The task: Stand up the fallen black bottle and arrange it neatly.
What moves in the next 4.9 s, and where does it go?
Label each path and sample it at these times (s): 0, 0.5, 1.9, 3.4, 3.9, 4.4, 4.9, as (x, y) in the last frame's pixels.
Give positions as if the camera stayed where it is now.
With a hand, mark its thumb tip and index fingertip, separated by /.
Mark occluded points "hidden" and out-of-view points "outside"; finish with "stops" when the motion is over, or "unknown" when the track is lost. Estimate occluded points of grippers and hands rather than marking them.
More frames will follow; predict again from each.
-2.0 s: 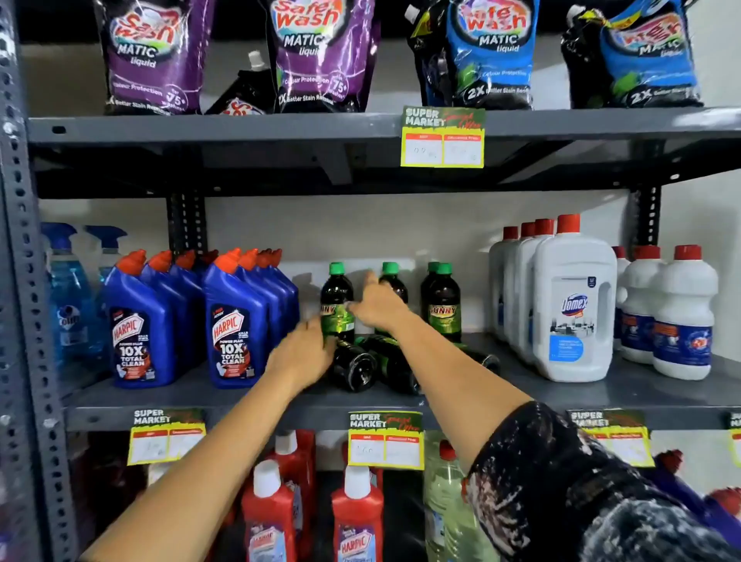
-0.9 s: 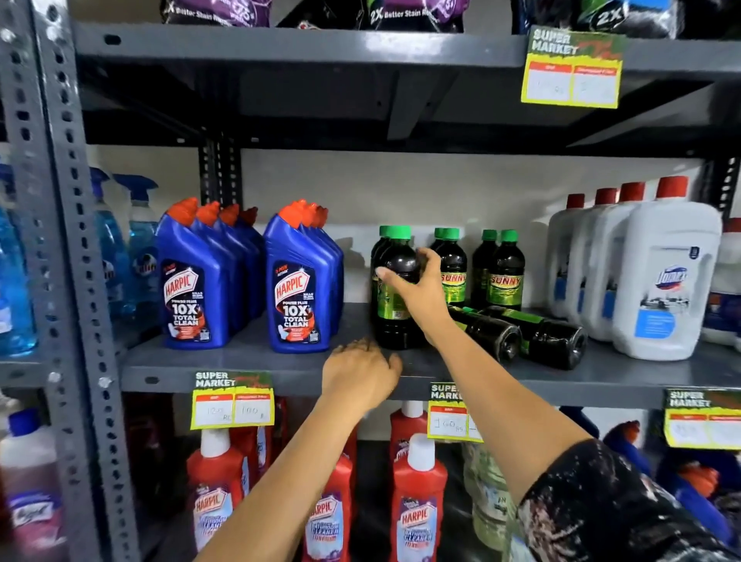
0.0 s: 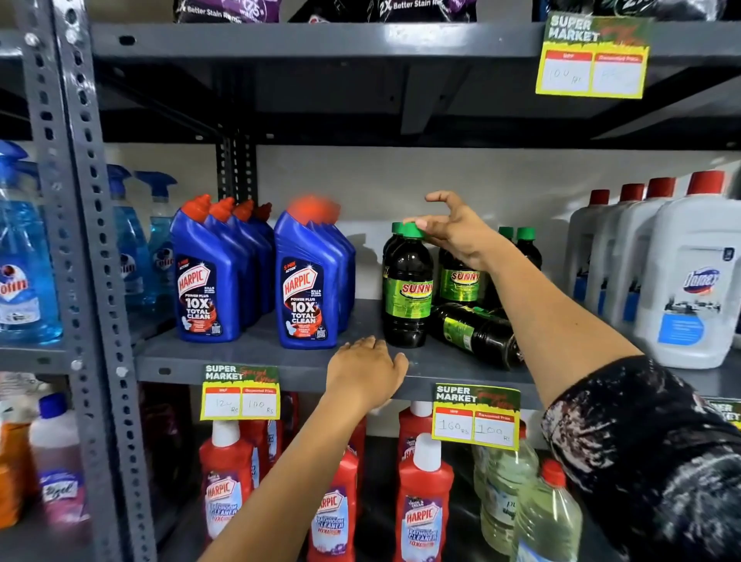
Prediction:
black Sunny bottle with green cap: (475, 334) (484, 337) (491, 300) (477, 296) stops
black Sunny bottle with green cap: (570, 337) (570, 337) (570, 337) (534, 296) (533, 296) (545, 295) (547, 295)
left hand: (399, 353)/(378, 339) (429, 346)/(386, 340) (401, 355)/(392, 371) (397, 356)/(390, 368) stops
right hand: (419, 227)/(423, 206) (438, 318)/(457, 287) (466, 225)/(483, 222) (509, 285)/(545, 264) (522, 228)/(564, 204) (560, 233)/(547, 223) (492, 202)/(498, 199)

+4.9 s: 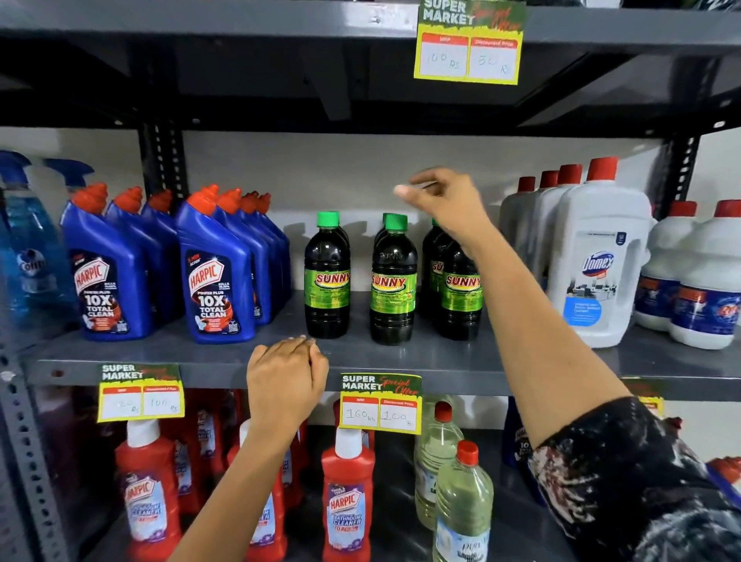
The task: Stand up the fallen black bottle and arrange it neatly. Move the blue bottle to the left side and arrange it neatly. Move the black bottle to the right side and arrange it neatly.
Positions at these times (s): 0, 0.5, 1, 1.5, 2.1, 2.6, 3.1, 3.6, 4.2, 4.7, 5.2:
blue Harpic bottle: (105, 270) (105, 270) (105, 270) (112, 270) (115, 271) (122, 270) (117, 266) (108, 273) stops
left hand: (308, 348)/(307, 356) (309, 349)/(308, 361) (155, 308)/(135, 287) (158, 325)/(59, 285) (148, 328)/(71, 299) (149, 328)/(72, 301) (154, 316)/(61, 285) (240, 289)/(224, 255) (355, 319)/(321, 295) (350, 323)/(305, 295) (350, 329)/(304, 300)
right hand: (394, 190)/(408, 187) (386, 222)/(382, 216) (271, 289)/(280, 266) (214, 347)/(241, 306) (208, 348)/(244, 304) (211, 348)/(250, 302) (202, 346)/(249, 301) (275, 327)/(286, 318) (372, 329)/(411, 298) (373, 334)/(412, 304) (373, 334)/(410, 306)

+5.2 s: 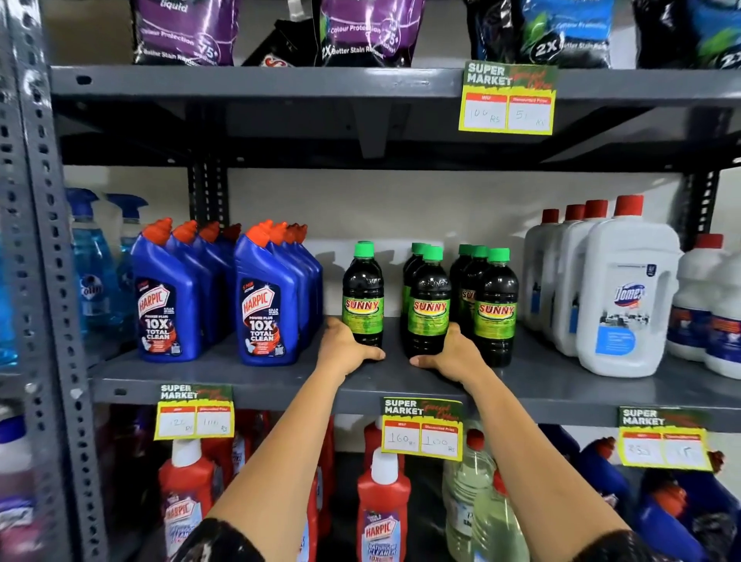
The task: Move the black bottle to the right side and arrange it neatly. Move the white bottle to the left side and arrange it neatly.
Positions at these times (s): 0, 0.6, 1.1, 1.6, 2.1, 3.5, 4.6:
small white bottle with red cap: (728, 315) (728, 315) (728, 315) (728, 315) (728, 315) (728, 315) outside
left hand: (386, 354)/(341, 325) (388, 355)/(348, 327) (386, 364)/(341, 329) (450, 362)/(398, 325) (447, 363)/(402, 330) (449, 322)/(418, 273) (635, 372)/(607, 343)
right hand: (410, 359)/(444, 333) (412, 360)/(444, 335) (422, 370)/(449, 344) (472, 362)/(507, 328) (477, 365)/(505, 329) (501, 329)/(540, 286) (720, 372)/outside

